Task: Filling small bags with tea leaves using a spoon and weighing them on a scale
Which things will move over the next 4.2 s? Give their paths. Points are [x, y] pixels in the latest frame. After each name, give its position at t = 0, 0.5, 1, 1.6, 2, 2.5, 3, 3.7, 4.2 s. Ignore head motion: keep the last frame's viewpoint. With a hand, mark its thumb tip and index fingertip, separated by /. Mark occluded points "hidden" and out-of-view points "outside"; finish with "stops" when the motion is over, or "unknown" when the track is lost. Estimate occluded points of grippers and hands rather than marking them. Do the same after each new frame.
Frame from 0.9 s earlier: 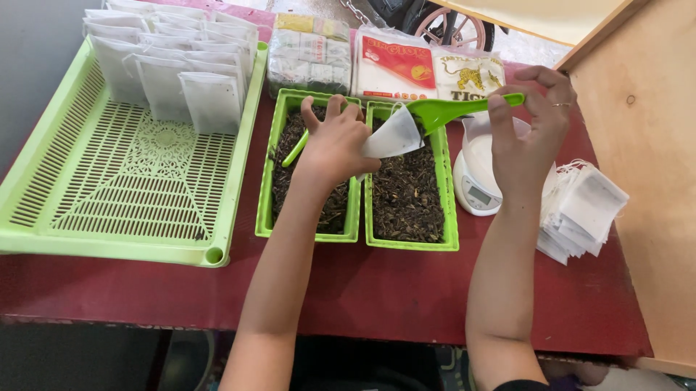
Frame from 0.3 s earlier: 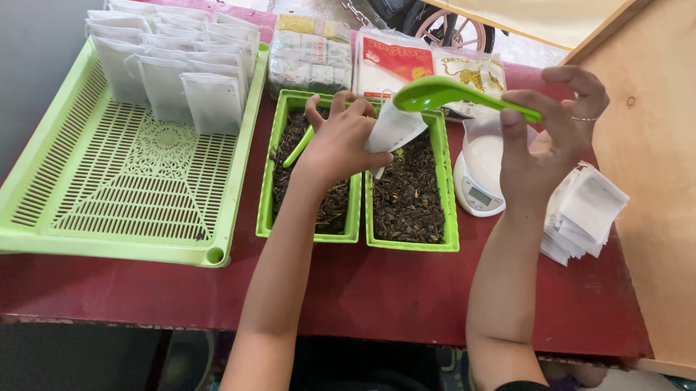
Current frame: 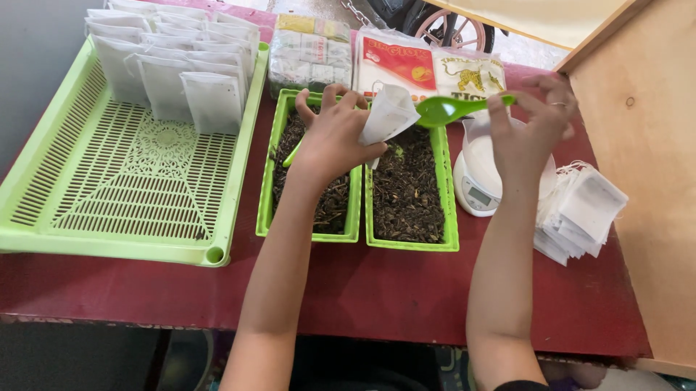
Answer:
white drawstring tea bag: [389, 116] [392, 108] [407, 113] [422, 109] [434, 108] [428, 110] [426, 106] [428, 97] [426, 127]
green plastic spoon: [455, 109] [420, 152] stops
clear plastic weighing bowl: [492, 150] [520, 160] stops
left hand: [386, 152]/[375, 131] [390, 142]/[379, 123] [410, 159]/[390, 130] [404, 151]/[396, 124] [409, 150]/[405, 135] [414, 154]/[412, 138] [412, 124]/[413, 118] [414, 149]/[406, 133] [402, 150]/[401, 140]
right hand: [488, 96]/[495, 103] [452, 139]/[456, 138] [417, 125]/[419, 119] [421, 130]/[423, 106] [431, 119]/[424, 114] [418, 120]/[429, 112] [424, 110]/[428, 120] [427, 111]/[422, 113] [400, 142]/[408, 104]

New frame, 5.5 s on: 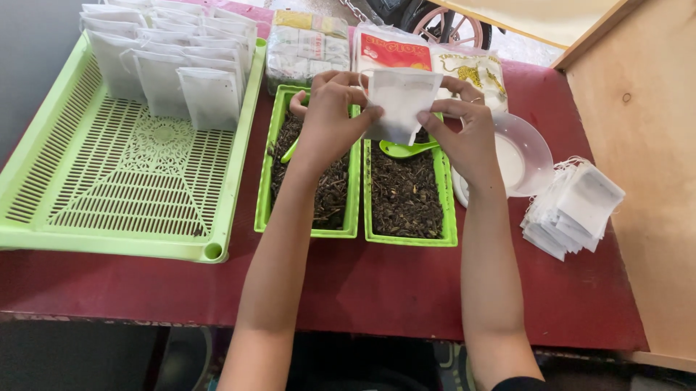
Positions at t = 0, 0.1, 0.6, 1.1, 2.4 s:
white drawstring tea bag: [400, 104] [400, 105] [397, 108] [426, 100] [528, 130]
left hand: [384, 111]/[374, 121] [384, 113]/[378, 120] [375, 108]/[372, 112] [404, 99]/[401, 100] [498, 116]/[498, 118]
right hand: [421, 115]/[423, 113] [420, 116]/[425, 113] [416, 114]/[420, 113] [447, 107]/[450, 107] [552, 147]/[548, 142]

